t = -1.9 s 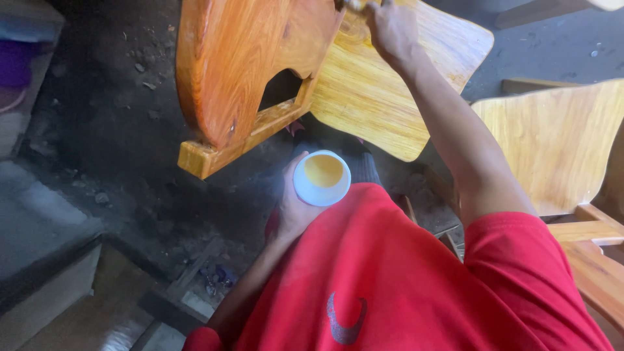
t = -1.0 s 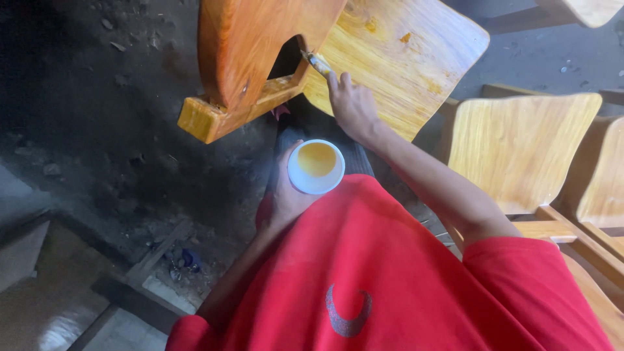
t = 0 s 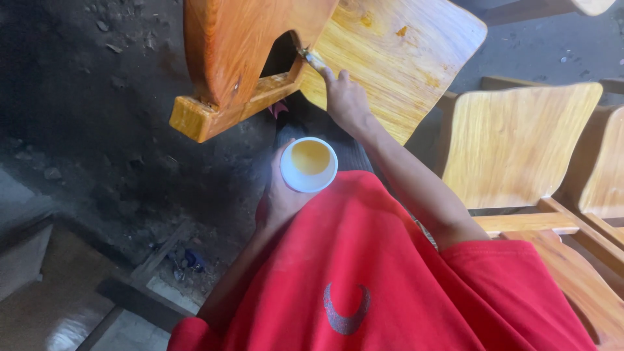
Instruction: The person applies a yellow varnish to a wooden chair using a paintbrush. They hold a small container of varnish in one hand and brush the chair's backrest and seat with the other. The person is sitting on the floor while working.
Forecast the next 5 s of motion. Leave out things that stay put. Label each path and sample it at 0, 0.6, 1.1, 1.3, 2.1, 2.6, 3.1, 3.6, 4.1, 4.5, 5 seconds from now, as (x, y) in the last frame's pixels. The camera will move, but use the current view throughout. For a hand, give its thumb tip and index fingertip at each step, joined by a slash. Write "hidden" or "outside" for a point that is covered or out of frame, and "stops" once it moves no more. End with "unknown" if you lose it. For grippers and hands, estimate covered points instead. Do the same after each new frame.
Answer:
white plastic varnish cup: (309, 165) (305, 167) (306, 171) (306, 171) (306, 172) (311, 172) (308, 171) (300, 169) (304, 171) (303, 176) (301, 171)
yellow-handled paintbrush: (316, 62) (314, 77) (309, 72) (303, 75) (303, 63) (286, 60) (303, 70) (311, 94) (306, 120) (327, 80) (311, 69)
left hand: (329, 183)/(289, 142) (326, 184)/(286, 143) (324, 191)/(286, 149) (323, 193)/(286, 150) (324, 194)/(286, 151) (329, 194)/(292, 150) (327, 192)/(288, 150) (320, 189)/(281, 152) (322, 191)/(287, 154) (318, 199)/(285, 156) (319, 196)/(283, 153)
right hand: (336, 95)/(324, 73) (328, 110)/(321, 92) (322, 76)/(322, 67) (319, 74)/(313, 62) (319, 63)/(318, 52) (308, 59)/(298, 51) (326, 71)/(323, 66) (317, 109)/(320, 102) (324, 134)/(322, 124) (334, 88)/(336, 83) (314, 74)/(315, 66)

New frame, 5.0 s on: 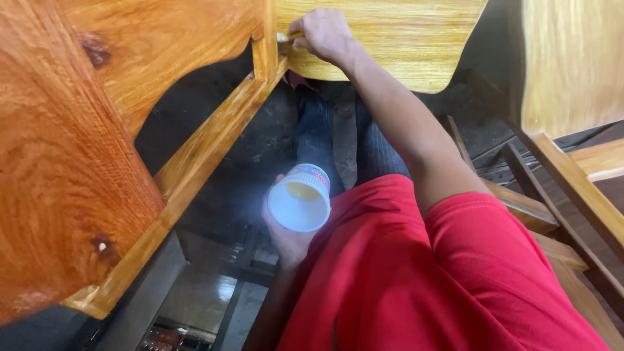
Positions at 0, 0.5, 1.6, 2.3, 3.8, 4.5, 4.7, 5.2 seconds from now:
white plastic varnish cup: (299, 199) (301, 196) (307, 196) (308, 195) (326, 177) (378, 118) (375, 107) (373, 112)
yellow-handled paintbrush: (289, 38) (297, 55) (321, 62) (314, 73) (423, 22) outside outside outside
left hand: (332, 216)/(268, 192) (334, 213)/(270, 186) (338, 208)/(275, 183) (338, 211)/(276, 182) (360, 180)/(295, 174) (411, 111)/(348, 137) (408, 99)/(346, 127) (409, 105)/(349, 138)
right hand: (295, 44)/(292, 32) (306, 59)/(304, 46) (337, 80)/(338, 67) (338, 76)/(330, 63) (447, 49)/(445, 39) outside outside outside

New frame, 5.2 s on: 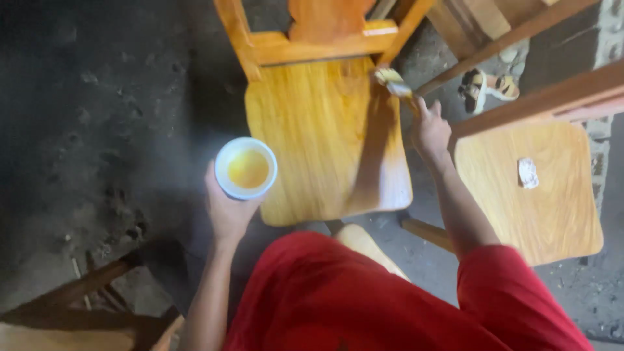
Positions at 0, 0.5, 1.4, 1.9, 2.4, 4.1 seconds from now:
white plastic varnish cup: (246, 169) (247, 193) (236, 166) (260, 150) (260, 154) (248, 186)
yellow-handled paintbrush: (401, 90) (368, 71) (371, 45) outside hidden hidden
left hand: (265, 192)/(213, 162) (277, 205)/(217, 189) (266, 174)/(210, 165) (285, 162)/(237, 147) (286, 166)/(234, 152) (276, 194)/(221, 186)
right hand: (420, 122)/(413, 103) (376, 80)/(376, 67) (396, 77)/(384, 54) (409, 21)/outside outside (366, 33)/(348, 20)

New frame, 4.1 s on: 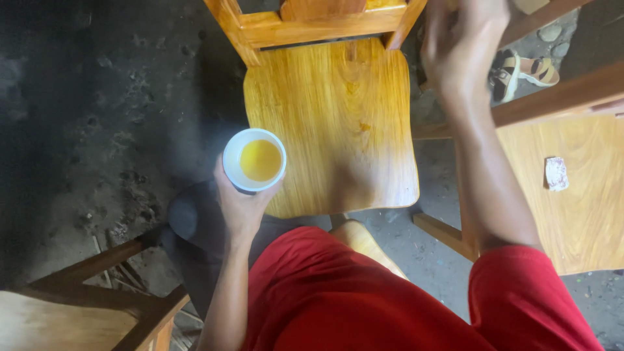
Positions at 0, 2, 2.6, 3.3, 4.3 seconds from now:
white plastic varnish cup: (253, 161) (277, 152) (296, 154) (294, 145) (280, 162)
yellow-handled paintbrush: hidden (309, 148) (294, 153) (352, 125) (394, 76)
left hand: (282, 178)/(223, 153) (297, 169)/(249, 145) (309, 171)/(266, 143) (313, 164)/(266, 136) (302, 180)/(254, 157)
right hand: (443, 22)/outside (341, 147)/(337, 124) (300, 153)/(305, 141) (376, 123)/(368, 106) (422, 88)/(416, 76)

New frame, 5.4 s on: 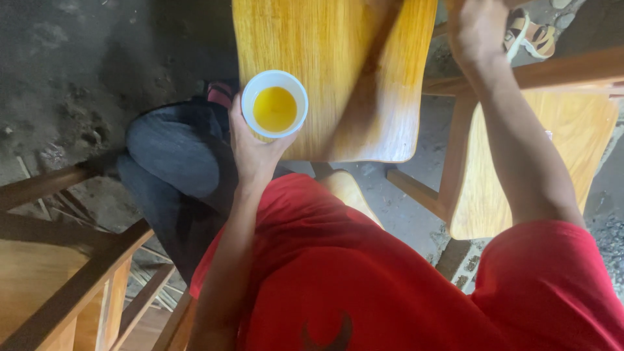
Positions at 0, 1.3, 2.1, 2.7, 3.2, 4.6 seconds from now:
yellow-handled paintbrush: hidden (440, 21) (411, 152) (407, 164) (416, 106) hidden
right hand: outside/(447, 30) (468, 31)/(460, 14) (432, 153)/(420, 148) (419, 185)/(415, 180) (446, 123)/(444, 116) (430, 22)/(418, 4)

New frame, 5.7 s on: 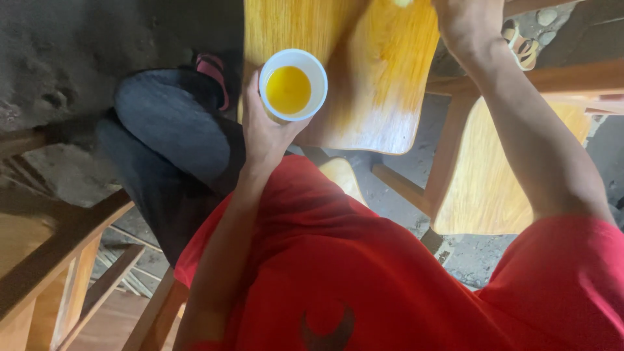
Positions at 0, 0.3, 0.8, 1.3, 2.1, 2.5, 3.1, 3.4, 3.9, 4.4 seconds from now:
white plastic varnish cup: (293, 85) (293, 85) (294, 84) (293, 86) (299, 84) (300, 85) (306, 90) (305, 88) (290, 79) (285, 77)
yellow-handled paintbrush: hidden hidden (387, 84) (394, 61) (408, 19) (375, 78) (315, 88) (325, 88) outside (357, 45)
left hand: (315, 112)/(257, 70) (314, 112)/(257, 70) (316, 110)/(259, 69) (315, 110)/(259, 70) (316, 110)/(266, 67) (316, 109)/(272, 67) (321, 108)/(278, 68) (317, 109)/(276, 67) (311, 101)/(258, 65) (309, 100)/(249, 66)
right hand: (423, 13)/(424, 4) (433, 3)/outside (412, 75)/(400, 75) outside (433, 32)/(431, 16) (407, 80)/(410, 65) (329, 89)/(340, 81) (348, 88)/(356, 78) outside (382, 37)/(379, 40)

